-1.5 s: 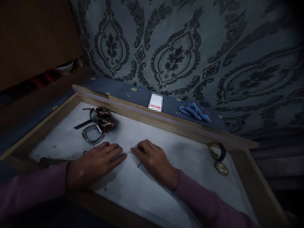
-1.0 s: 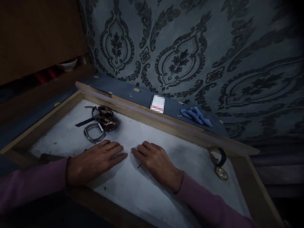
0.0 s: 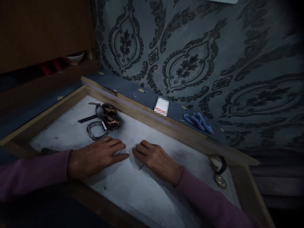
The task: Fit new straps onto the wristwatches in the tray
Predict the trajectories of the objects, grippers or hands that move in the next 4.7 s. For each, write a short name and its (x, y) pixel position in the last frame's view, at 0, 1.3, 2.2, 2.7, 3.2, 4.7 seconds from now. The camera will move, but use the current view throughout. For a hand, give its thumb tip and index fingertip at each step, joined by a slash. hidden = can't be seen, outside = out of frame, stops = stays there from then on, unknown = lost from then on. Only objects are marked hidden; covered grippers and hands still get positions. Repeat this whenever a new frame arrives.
thin metal strap tool: hidden hidden hidden (131, 154) (147, 152) (143, 145)
left hand: (116, 156)/(130, 156) (113, 155)/(131, 157) (113, 153)/(130, 157) (124, 159)/(124, 156) (136, 155)/(133, 160) (130, 143)/(133, 146)
right hand: (135, 154)/(136, 156) (134, 155)/(135, 155) (134, 156)/(135, 158) (136, 155)/(131, 159) (140, 154)/(139, 152) (141, 147)/(138, 150)

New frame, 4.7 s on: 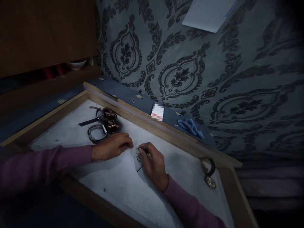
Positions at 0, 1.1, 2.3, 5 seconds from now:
thin metal strap tool: (141, 148) (143, 145) hidden (161, 166)
left hand: (129, 146)/(132, 148) (135, 156)/(133, 158) (129, 150)/(131, 150) unknown
right hand: (139, 149)/(137, 152) (142, 143)/(141, 148) (144, 146)/(144, 152) (161, 165)/(158, 167)

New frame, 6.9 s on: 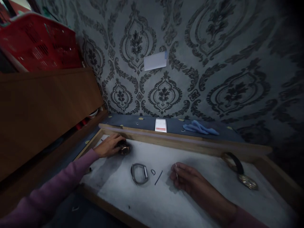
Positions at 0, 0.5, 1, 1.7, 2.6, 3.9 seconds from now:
smartwatch with grey strap: (140, 174) (140, 174) (140, 174) (158, 175) (163, 178) (166, 181)
rose-gold wristwatch: (121, 141) (115, 143) (108, 144) stops
left hand: (117, 146)/(122, 143) (112, 145)/(111, 148) (135, 186)/(142, 174) (165, 183)/(161, 176) (159, 173)/(160, 175) (163, 181)/(165, 175)
right hand: (172, 166)/(173, 172) (172, 168)/(173, 173) (171, 173)/(170, 172) (167, 191)/(170, 197) (168, 184)/(181, 190) (169, 189)/(166, 188)

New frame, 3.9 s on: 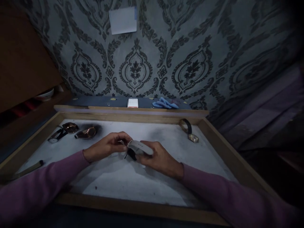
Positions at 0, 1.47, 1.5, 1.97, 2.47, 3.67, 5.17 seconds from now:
smartwatch with grey strap: (135, 150) (128, 153) (128, 153) (121, 151) (128, 153) (132, 155) (132, 154)
left hand: (131, 150)/(133, 144) (132, 152)/(132, 154) (133, 153)/(132, 154) (125, 137)/(115, 146) (127, 160)/(134, 149) (134, 177)/(141, 146) (139, 169)/(142, 140)
right hand: (137, 157)/(134, 157) (132, 163)/(139, 158) (132, 162)/(139, 158) (138, 144)/(141, 145) (143, 136)/(142, 136) (143, 131)/(147, 135) (133, 157)/(131, 149)

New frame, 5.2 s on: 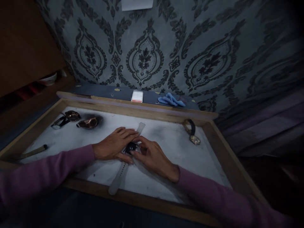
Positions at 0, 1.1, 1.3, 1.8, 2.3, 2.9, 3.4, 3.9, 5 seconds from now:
thin metal strap tool: hidden (144, 148) (145, 148) (142, 147) (141, 145) (142, 147) (140, 149) (140, 148) (138, 152)
right hand: (132, 151)/(131, 143) (139, 138)/(141, 139) (141, 138)/(142, 141) (141, 138)/(141, 141) (140, 143)/(138, 144) (140, 143)/(143, 148) (136, 147)/(141, 150) (137, 148)/(140, 152) (136, 152)/(139, 158)

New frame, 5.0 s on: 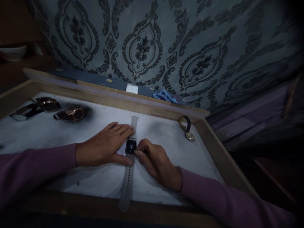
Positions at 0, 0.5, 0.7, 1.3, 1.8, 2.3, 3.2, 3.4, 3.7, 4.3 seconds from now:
right hand: (136, 150)/(139, 157) (136, 151)/(138, 159) (135, 148)/(139, 152) (136, 148)/(139, 152) (135, 149)/(138, 155) (134, 151)/(137, 156) (134, 146)/(137, 151) (133, 146)/(137, 152) (133, 147)/(137, 151) (133, 150)/(135, 157)

